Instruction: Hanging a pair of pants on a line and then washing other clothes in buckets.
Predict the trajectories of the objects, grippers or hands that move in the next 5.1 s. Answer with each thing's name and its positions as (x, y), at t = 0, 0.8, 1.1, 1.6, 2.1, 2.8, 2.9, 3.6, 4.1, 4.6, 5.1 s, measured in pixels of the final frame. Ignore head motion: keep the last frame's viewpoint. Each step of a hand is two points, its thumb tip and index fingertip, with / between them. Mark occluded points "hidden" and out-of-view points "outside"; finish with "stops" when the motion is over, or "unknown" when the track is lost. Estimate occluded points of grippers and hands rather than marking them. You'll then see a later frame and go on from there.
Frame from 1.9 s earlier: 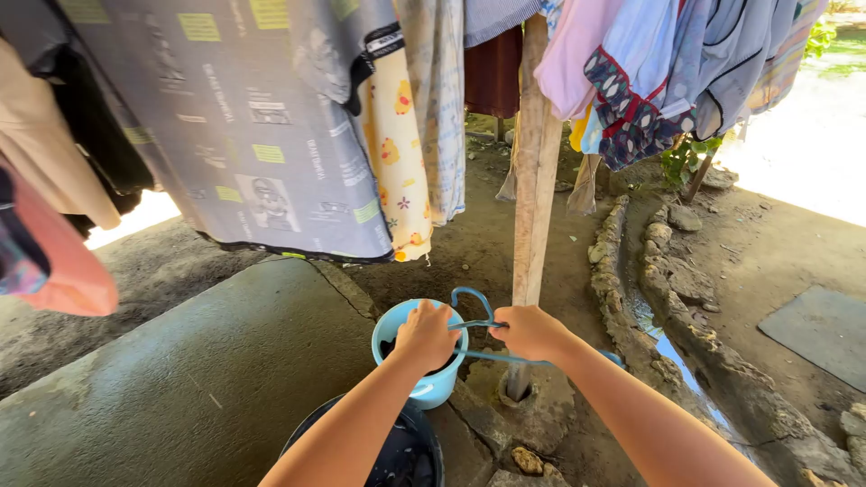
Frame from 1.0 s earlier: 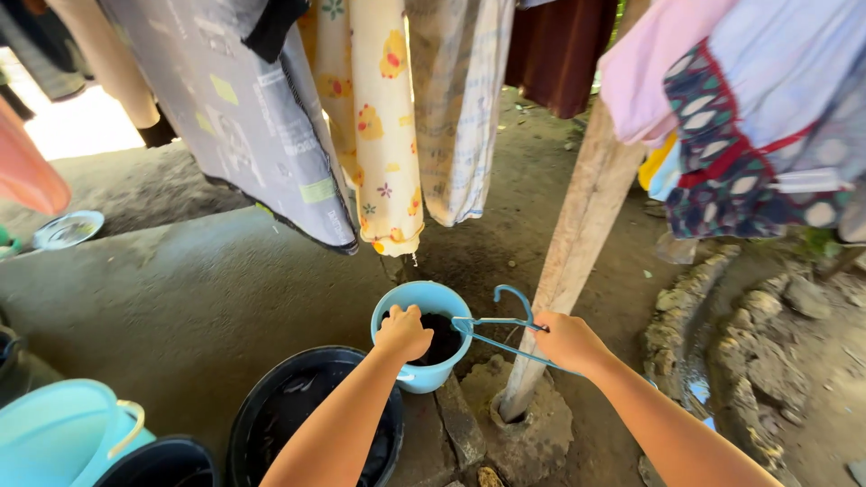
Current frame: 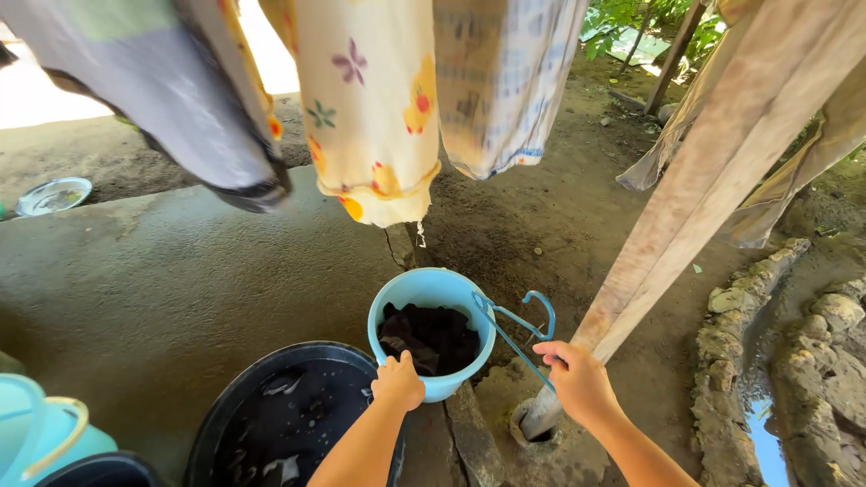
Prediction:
blue plastic hanger: (544, 358) (546, 355) (550, 359) (554, 354) (559, 364) (529, 388) (532, 388) (598, 301) (532, 380) (525, 384) (509, 385)
black pants: (430, 338) (430, 338) (416, 334) (429, 332) (467, 341) (505, 313) (506, 311) (507, 304) (497, 338) (499, 337) (485, 332)
left hand: (416, 383)/(407, 359) (409, 361)/(395, 351) (397, 351)/(392, 351) (419, 336)/(423, 348) (492, 283)/(495, 292) (444, 315)/(448, 284) (442, 347)/(435, 306) (420, 332)/(423, 321) (487, 346)/(492, 317) (466, 357)/(456, 327) (446, 342)/(439, 340)
right hand: (557, 364)/(539, 350) (549, 362)/(541, 351) (550, 365)/(542, 354) (555, 361)/(548, 352) (522, 370)/(543, 328) (527, 301)/(526, 314) (531, 300)/(531, 313) (555, 308)/(562, 282) (483, 361)/(495, 328) (498, 321)/(519, 314) (513, 296)/(512, 305)

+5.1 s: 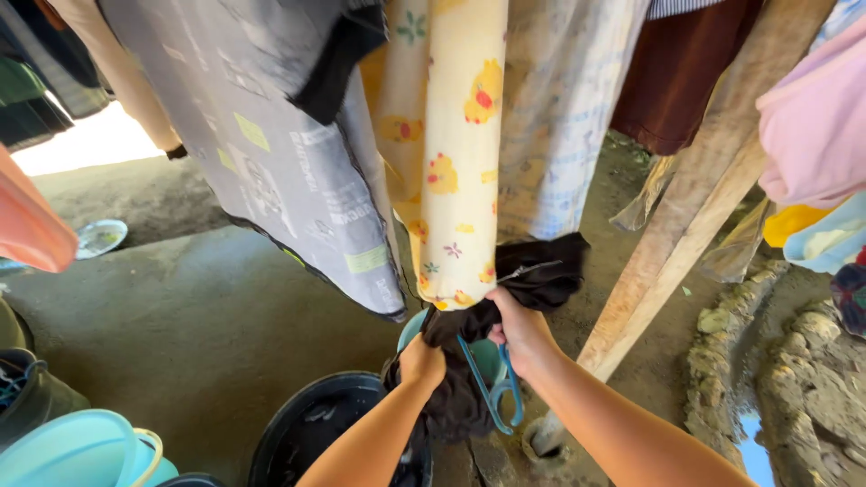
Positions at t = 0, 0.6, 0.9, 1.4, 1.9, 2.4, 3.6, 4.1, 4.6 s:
blue plastic hanger: (489, 372) (476, 353) (463, 368) (371, 397) (324, 372) (264, 409) (41, 378) outside outside
black pants: (474, 331) (389, 356) (348, 355) (255, 328) (64, 411) outside outside outside outside
left hand: (437, 341)/(431, 340) (320, 292)/(336, 301) (243, 290)/(269, 290) (33, 274)/(87, 254) outside outside unknown
right hand: (491, 292)/(492, 301) (456, 277)/(460, 298) (409, 356)/(425, 340) (284, 439)/(296, 401) (276, 406)/(295, 377) (257, 447)/(273, 420) outside outside outside

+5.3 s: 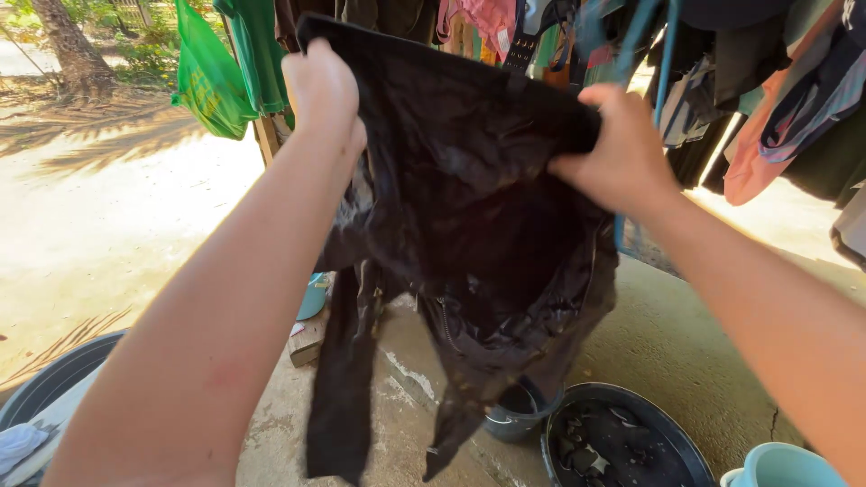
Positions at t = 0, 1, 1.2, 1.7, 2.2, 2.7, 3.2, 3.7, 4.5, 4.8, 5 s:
blue plastic hanger: (636, 101) (474, 179) (531, 143) (493, 184) (608, 192) (512, 185) (526, 185) (529, 186) (480, 171) (443, 121) (451, 134)
black pants: (467, 223) (368, 319) (394, 313) (440, 352) (458, 310) (476, 318) (490, 302) (493, 304) (473, 326) (455, 316) (458, 324)
left hand: (319, 40)/(320, 54) (168, 199)/(161, 203) (212, 212)/(216, 208) (304, 198)/(315, 200) (292, 190)/(331, 207) (355, 187)/(366, 196) (363, 169)/(378, 169) (370, 178)/(383, 181) (404, 174)/(393, 196) (329, 155)/(328, 185) (309, 165)/(309, 193)
right hand: (561, 156)/(586, 96) (462, 170)/(457, 173) (514, 141)/(500, 140) (576, 191)/(544, 187) (603, 166)/(600, 174) (578, 185)/(553, 184) (594, 182)/(571, 180) (601, 184)/(577, 184) (591, 197)/(574, 191) (608, 202)/(591, 200) (603, 206)/(586, 198)

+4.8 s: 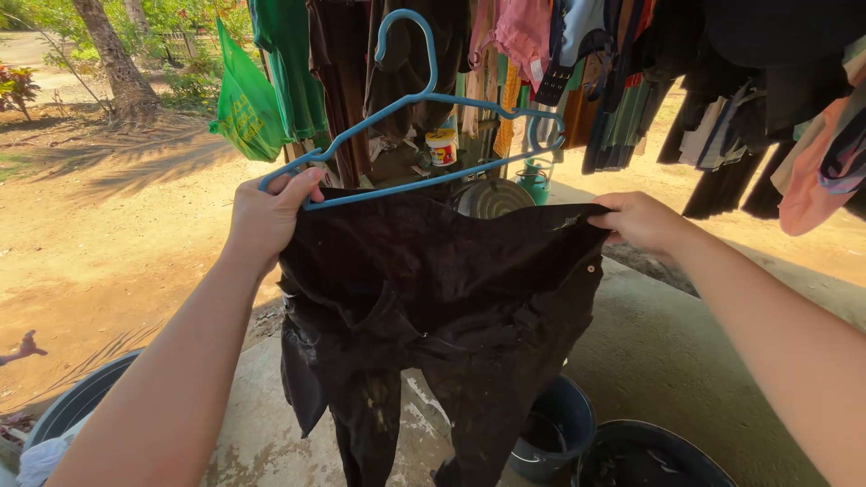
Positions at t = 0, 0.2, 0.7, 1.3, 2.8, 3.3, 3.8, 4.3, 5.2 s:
blue plastic hanger: (422, 142) (429, 153) (398, 180) (407, 226) (483, 218) (569, 212) (703, 212) outside outside
black pants: (436, 325) (437, 333) (424, 353) (418, 371) (467, 384) (529, 395) (620, 400) (730, 481) outside
left hand: (316, 172)/(315, 200) (298, 181)/(298, 206) (281, 210)/(280, 233) (300, 234)/(293, 256) (363, 202)/(363, 216) (437, 198)/(432, 218) (575, 168)/(569, 181) (692, 222)/(660, 228) (788, 322)/(795, 298)
right hand: (592, 218)/(578, 216) (587, 222)/(573, 214) (573, 244)/(558, 245) (570, 258)/(551, 250) (681, 284)/(656, 264) (778, 294)/(745, 262) outside outside outside

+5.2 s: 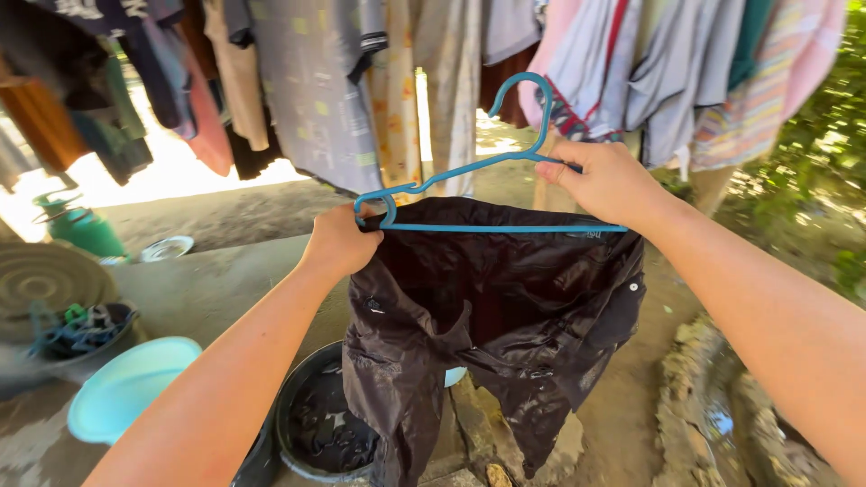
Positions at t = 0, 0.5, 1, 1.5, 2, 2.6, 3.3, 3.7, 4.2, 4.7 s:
blue plastic hanger: (503, 193) (607, 188) (743, 199) (799, 213) (851, 223) (845, 223) outside outside (848, 174) (829, 116)
black pants: (487, 325) (548, 342) (656, 351) (717, 331) (753, 332) (750, 341) (782, 328) (796, 310) (790, 285) (784, 221)
left hand: (380, 235)/(373, 216) (454, 217)/(438, 208) (569, 220)/(567, 209) (628, 224)/(627, 214) (670, 226)/(662, 213) (669, 230)/(661, 212) (679, 222)/(673, 218) (747, 218)/(744, 214) (767, 259)/(775, 222) (779, 173)/(763, 175)
right hand: (540, 173)/(546, 166) (629, 151)/(669, 168) (776, 162)/(836, 199) (820, 179)/outside outside (865, 193)/outside outside outside (850, 147)/outside (824, 88)/outside

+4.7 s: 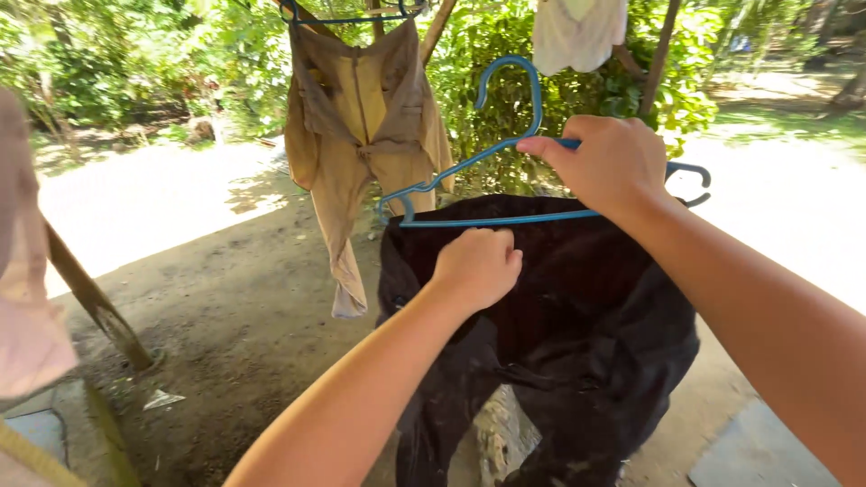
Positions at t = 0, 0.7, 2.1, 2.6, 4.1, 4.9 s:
blue plastic hanger: (539, 183) (497, 151) (316, 73) (240, 9) (256, 4) (263, 8)
black pants: (541, 345) (503, 269) (358, 195) (296, 153) (309, 112) (315, 115)
left hand: (518, 257)/(504, 257) (452, 133)/(447, 134) (269, 50)/(265, 42) (141, 23)/outside outside outside
right hand: (519, 148)/(578, 162) (473, 119)/(512, 127) (346, 49)/(356, 37) outside outside outside

